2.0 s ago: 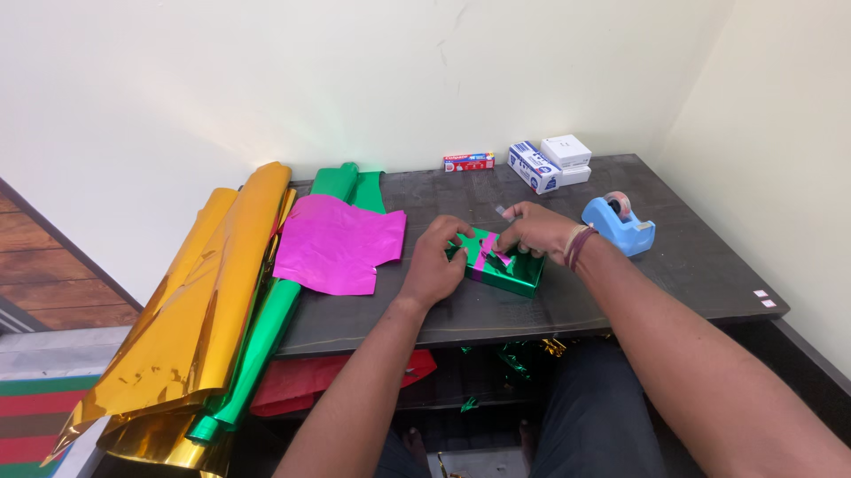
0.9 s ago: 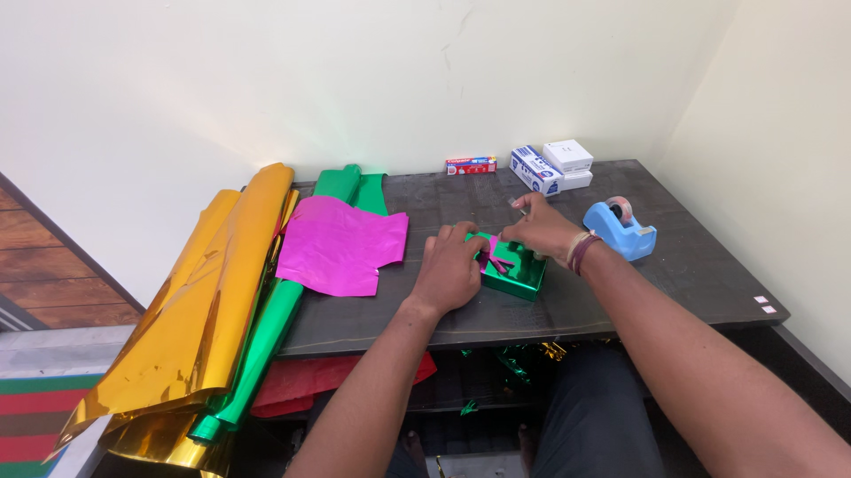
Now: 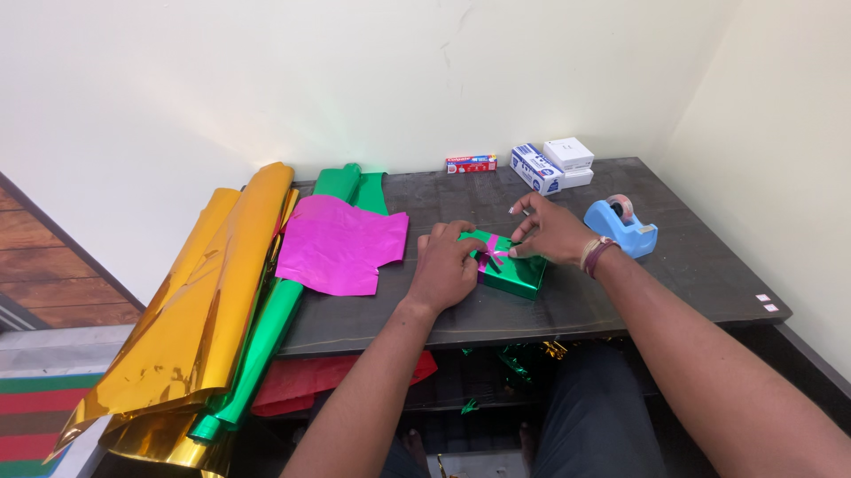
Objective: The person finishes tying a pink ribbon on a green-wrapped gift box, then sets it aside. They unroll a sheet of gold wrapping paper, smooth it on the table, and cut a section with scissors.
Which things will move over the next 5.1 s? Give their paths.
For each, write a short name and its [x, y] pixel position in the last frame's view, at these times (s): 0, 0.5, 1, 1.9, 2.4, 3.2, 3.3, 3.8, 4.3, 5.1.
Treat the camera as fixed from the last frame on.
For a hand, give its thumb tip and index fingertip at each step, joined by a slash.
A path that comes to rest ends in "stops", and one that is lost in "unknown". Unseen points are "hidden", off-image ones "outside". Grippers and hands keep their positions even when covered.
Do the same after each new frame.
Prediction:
left hand: [469, 261]/[484, 251] [472, 262]/[485, 254] [474, 262]/[486, 250] [476, 260]/[472, 224] [474, 254]/[464, 217] [476, 261]/[486, 251] stops
right hand: [513, 256]/[514, 215] [513, 246]/[525, 206] [499, 241]/[506, 203] [493, 252]/[503, 215] [495, 253]/[503, 214] [495, 256]/[500, 220] [496, 258]/[500, 220] [499, 258]/[503, 227] [501, 259]/[495, 227] [507, 243]/[516, 214]

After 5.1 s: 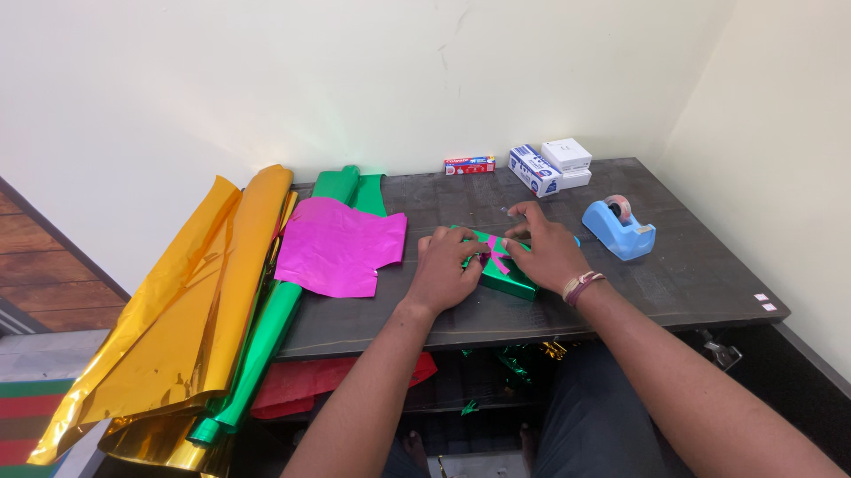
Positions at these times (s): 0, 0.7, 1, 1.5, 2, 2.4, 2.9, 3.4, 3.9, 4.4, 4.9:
left hand: [476, 261]/[487, 252] [459, 256]/[485, 249] [454, 256]/[480, 250] [455, 253]/[476, 245] [474, 257]/[472, 247] [476, 257]/[474, 249] [477, 253]/[473, 249] [478, 251]/[469, 252] [481, 265]/[482, 255] stops
right hand: [505, 243]/[514, 213] [504, 246]/[511, 218] [492, 258]/[500, 223] [486, 259]/[503, 225] [486, 259]/[504, 224] [484, 258]/[500, 222] [494, 247]/[499, 217] [494, 247]/[511, 212] [499, 243]/[509, 215] [500, 239]/[510, 215] [512, 232]/[528, 210]

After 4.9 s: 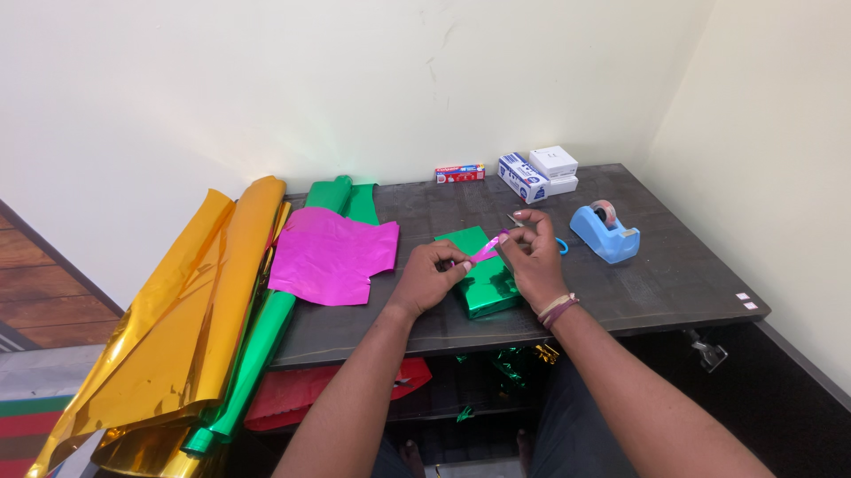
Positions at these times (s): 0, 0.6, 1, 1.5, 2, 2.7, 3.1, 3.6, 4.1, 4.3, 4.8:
piece of clear tape: hidden hidden hidden [496, 226] [506, 224] [498, 218] [493, 214] [496, 216] [498, 211] [498, 212] [506, 206]
left hand: [469, 268]/[471, 264] [469, 269]/[470, 262] [468, 267]/[471, 259] [470, 266]/[469, 259] [469, 265]/[468, 254] [468, 263]/[470, 253] [469, 265]/[471, 249] [467, 262]/[471, 251] [471, 265]/[464, 229] stops
right hand: [501, 240]/[516, 217] [498, 249]/[501, 220] [482, 261]/[492, 223] [477, 267]/[493, 222] [483, 258]/[504, 219] [476, 267]/[494, 218] [480, 262]/[495, 209] [477, 262]/[496, 212] [474, 263]/[499, 205] [475, 263]/[499, 206] [474, 263]/[510, 201]

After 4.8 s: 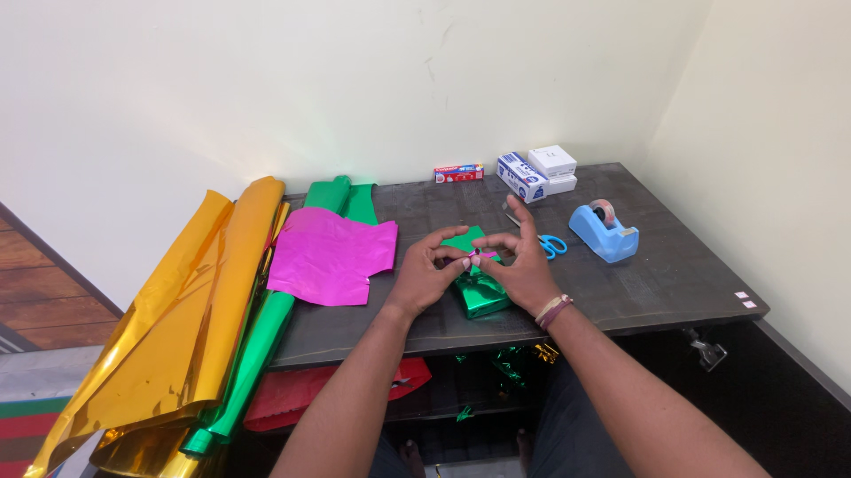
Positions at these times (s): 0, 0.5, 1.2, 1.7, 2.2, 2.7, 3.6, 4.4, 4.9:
piece of clear tape: [507, 204] [506, 205] [501, 209] [502, 204] hidden hidden hidden [484, 243] [475, 251]
left hand: [469, 265]/[467, 230] [469, 265]/[468, 226] [443, 249]/[440, 229] [449, 256]/[444, 238] [448, 255]/[445, 239] [448, 255]/[446, 238] [445, 262]/[466, 253] stops
right hand: [474, 261]/[510, 199] [476, 259]/[511, 199] [479, 259]/[502, 208] [497, 243]/[499, 210] [478, 255]/[493, 200] [475, 254]/[480, 191] [472, 260]/[489, 190] [490, 233]/[486, 252] [475, 244]/[475, 258]

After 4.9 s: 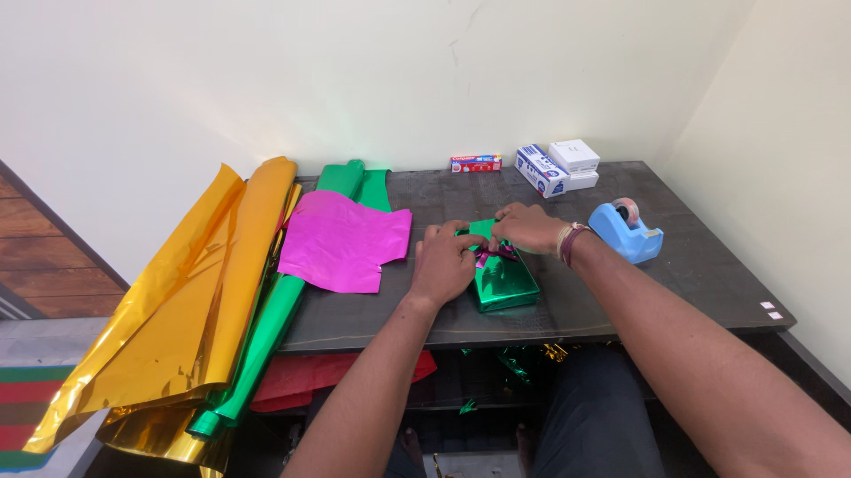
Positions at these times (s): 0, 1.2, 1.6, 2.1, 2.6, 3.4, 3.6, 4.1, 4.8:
left hand: [467, 254]/[485, 245] [483, 250]/[481, 246] [482, 251]/[483, 246] [483, 254]/[478, 242] [470, 252]/[468, 232] [472, 251]/[469, 233] [472, 252]/[469, 237] [477, 244]/[473, 246] [465, 236]/[465, 239]
right hand: [493, 237]/[492, 251] [484, 242]/[493, 230] [491, 249]/[499, 219] [506, 248]/[513, 244] [523, 237]/[510, 233] [522, 249]/[496, 249] [537, 237]/[519, 244] [530, 246]/[511, 258] [520, 244]/[520, 240]

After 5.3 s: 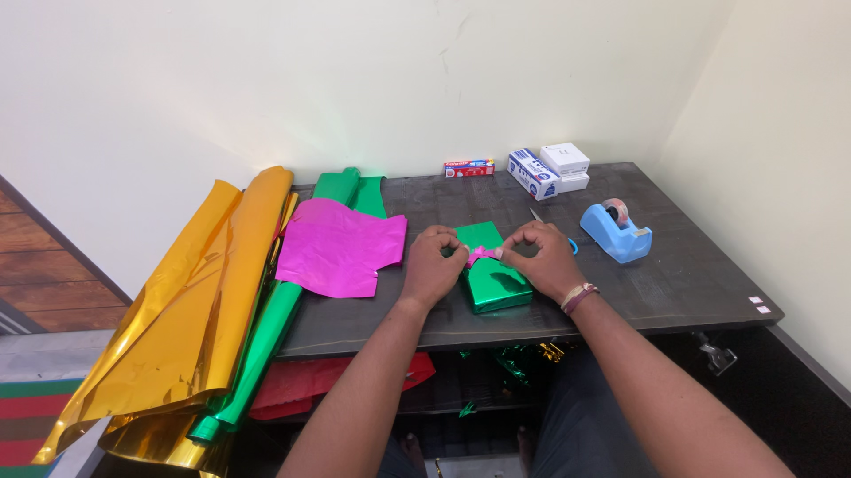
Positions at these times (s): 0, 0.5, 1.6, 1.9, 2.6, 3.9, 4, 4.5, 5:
left hand: [465, 251]/[460, 251] [476, 254]/[479, 252] [481, 266]/[484, 255] [481, 267]/[483, 254] [479, 266]/[488, 242] [469, 242]/[475, 250] stops
right hand: [501, 257]/[510, 251] [498, 257]/[509, 254] [510, 241]/[499, 236] [506, 244]/[494, 239] [519, 242]/[507, 232] [501, 260]/[481, 255] stops

